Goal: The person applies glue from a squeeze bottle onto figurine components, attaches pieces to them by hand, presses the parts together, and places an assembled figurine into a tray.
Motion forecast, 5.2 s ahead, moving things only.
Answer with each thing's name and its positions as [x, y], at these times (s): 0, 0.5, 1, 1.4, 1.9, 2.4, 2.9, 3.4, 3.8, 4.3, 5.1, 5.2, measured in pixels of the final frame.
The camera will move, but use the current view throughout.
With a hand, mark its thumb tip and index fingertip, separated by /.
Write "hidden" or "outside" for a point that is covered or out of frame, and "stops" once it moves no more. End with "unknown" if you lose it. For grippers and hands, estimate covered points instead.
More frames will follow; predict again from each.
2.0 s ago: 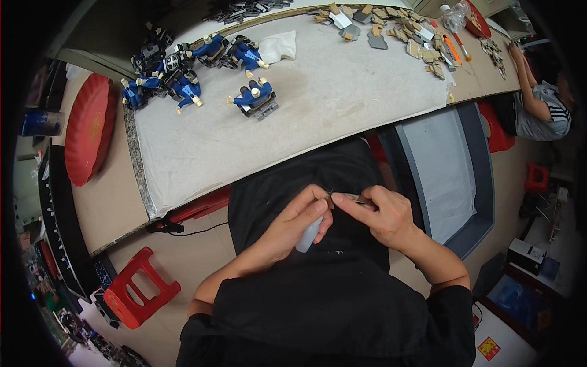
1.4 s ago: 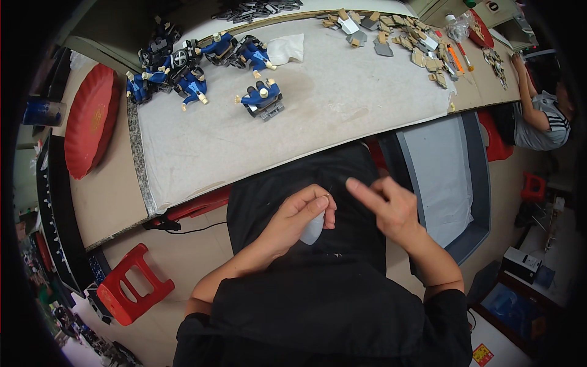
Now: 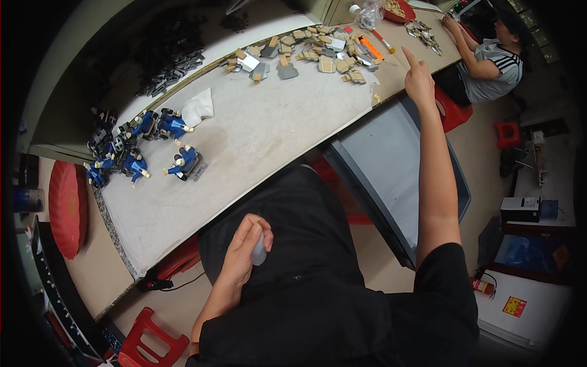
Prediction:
translucent glue squeeze bottle: [260, 250] [256, 248] [229, 257] [238, 257] [249, 256] [260, 254] [255, 218] [273, 182] [281, 175] [279, 156] [246, 178] [245, 178]
crumpled white wiping cloth: hidden hidden hidden [271, 204] [271, 224] [275, 86] [242, 89] stops
left hand: [258, 224]/[268, 229] [255, 225]/[267, 230] [223, 236]/[237, 240] [255, 229]/[266, 230] [268, 229]/[276, 227] [257, 226]/[268, 233] [237, 198]/[248, 189] [197, 188]/[166, 158] [202, 183]/[183, 155] [199, 179]/[184, 152] [203, 182]/[191, 155] [202, 183]/[190, 156]
right hand: [411, 71]/[404, 50] [328, 22]/[323, 12] [119, 66]/[125, 56] [272, 212]/[264, 202] [274, 221]/[271, 220] [270, 87]/[273, 73] [264, 226]/[266, 187] [276, 189]/[275, 166] [283, 181]/[283, 160] [273, 168]/[287, 143] [240, 194]/[247, 167] [239, 194]/[247, 166]

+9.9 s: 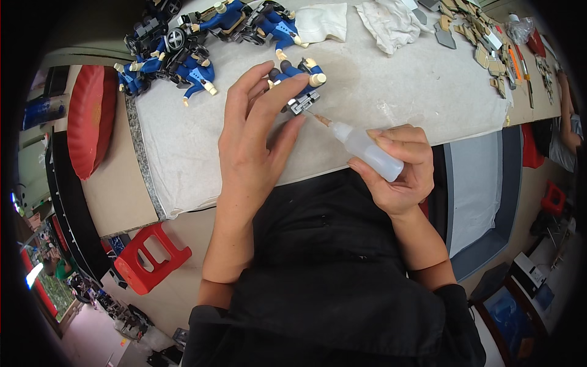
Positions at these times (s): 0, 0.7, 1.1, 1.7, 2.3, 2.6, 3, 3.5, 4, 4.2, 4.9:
left hand: [297, 116]/[303, 80] [298, 116]/[300, 80] [298, 116]/[300, 80] [297, 116]/[297, 80] stops

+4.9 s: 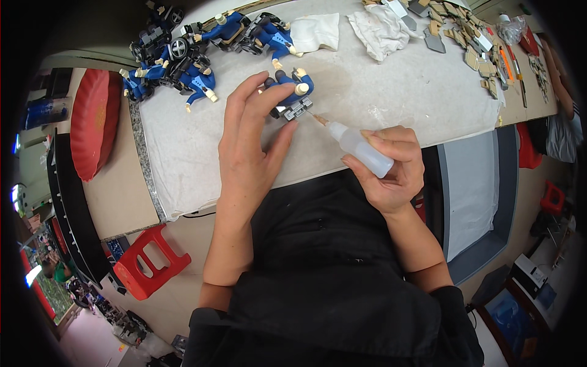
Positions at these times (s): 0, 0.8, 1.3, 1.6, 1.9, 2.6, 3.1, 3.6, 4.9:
translucent glue squeeze bottle: [360, 149] [406, 117] [368, 60] stops
blue-suited wheelchair figurine: [290, 94] [294, 94] [292, 102] [308, 93] [306, 104] [314, 98] [310, 103] [310, 99] [305, 95]
gray and tan back panel: hidden hidden hidden hidden [456, 65] [325, 117] [318, 118] [312, 120] [305, 103]
left hand: [290, 123]/[288, 88] [290, 124]/[284, 88] [289, 129]/[279, 92] [307, 122]/[300, 81] [307, 130]/[299, 89] [308, 122]/[309, 81] [309, 122]/[310, 80] [305, 120]/[309, 80] [311, 111]/[310, 78]
right hand: [340, 159]/[374, 140] [383, 123]/[421, 105] [417, 57]/[437, 40] [430, 38]/[453, 38] [451, 73]/[454, 62] [345, 115]/[339, 106] [336, 115]/[323, 106] [332, 115]/[318, 107] [335, 129]/[317, 106]

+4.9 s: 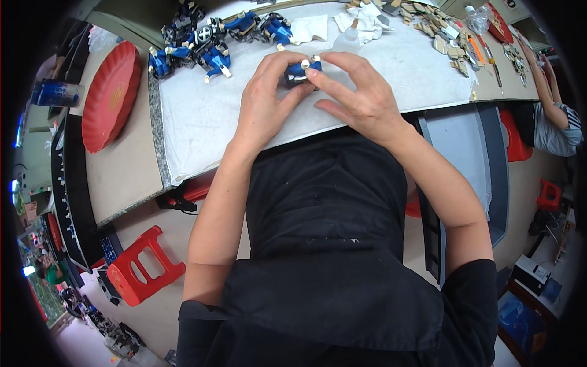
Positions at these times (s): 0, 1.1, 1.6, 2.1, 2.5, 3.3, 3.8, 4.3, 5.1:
blue-suited wheelchair figurine: [301, 72] [366, 150] [360, 163] [370, 176] [367, 184] [367, 177] [370, 169] [353, 162] [355, 166]
gray and tan back panel: [301, 79] [357, 135] [353, 149] [367, 162] [366, 171] [365, 165] [370, 156] [355, 157] [357, 163]
left hand: [306, 87]/[305, 61] [355, 137]/[361, 108] [352, 154]/[357, 121] [362, 166]/[369, 135] [360, 174]/[370, 151] [357, 168]/[368, 147] [365, 159]/[369, 137] [359, 165]/[351, 137] [348, 152]/[346, 122]
right hand: [326, 103]/[310, 74] [340, 163]/[362, 114] [334, 173]/[358, 133] [339, 182]/[378, 145] [340, 189]/[376, 153] [337, 186]/[376, 148] [341, 178]/[377, 138] [349, 185]/[366, 139] [348, 189]/[370, 145]

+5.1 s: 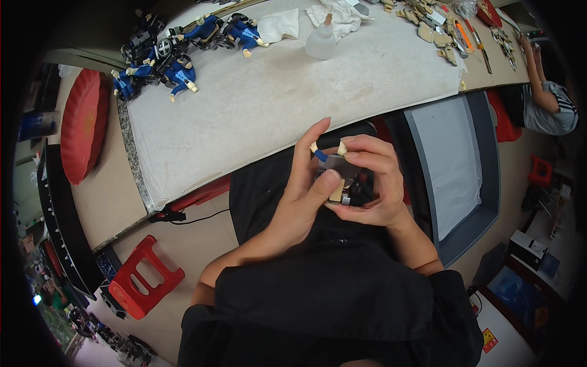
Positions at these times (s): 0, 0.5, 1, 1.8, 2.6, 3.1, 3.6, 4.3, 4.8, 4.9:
blue-suited wheelchair figurine: [337, 176] [333, 173] [331, 170] [331, 170] [332, 172] [333, 173] [337, 173] [338, 178] [344, 195] [344, 194]
gray and tan back panel: [338, 173] [328, 162] [327, 160] [328, 162] [329, 163] [331, 163] [335, 165] [336, 168] [341, 188] [342, 188]
left hand: [327, 165]/[324, 127] [331, 167]/[329, 129] [330, 163]/[329, 130] [332, 164]/[333, 135] [333, 165]/[335, 138] [335, 166]/[337, 139] [334, 165]/[335, 137] [337, 173]/[336, 140] [344, 196]/[346, 158] [345, 199]/[349, 162]
right hand: [331, 198]/[351, 155] [325, 194]/[338, 140] [324, 200]/[338, 140] [335, 199]/[338, 141] [337, 198]/[338, 142] [335, 200]/[338, 145] [333, 204]/[342, 140] [331, 204]/[342, 146] [328, 215]/[348, 170] [327, 215]/[348, 169]

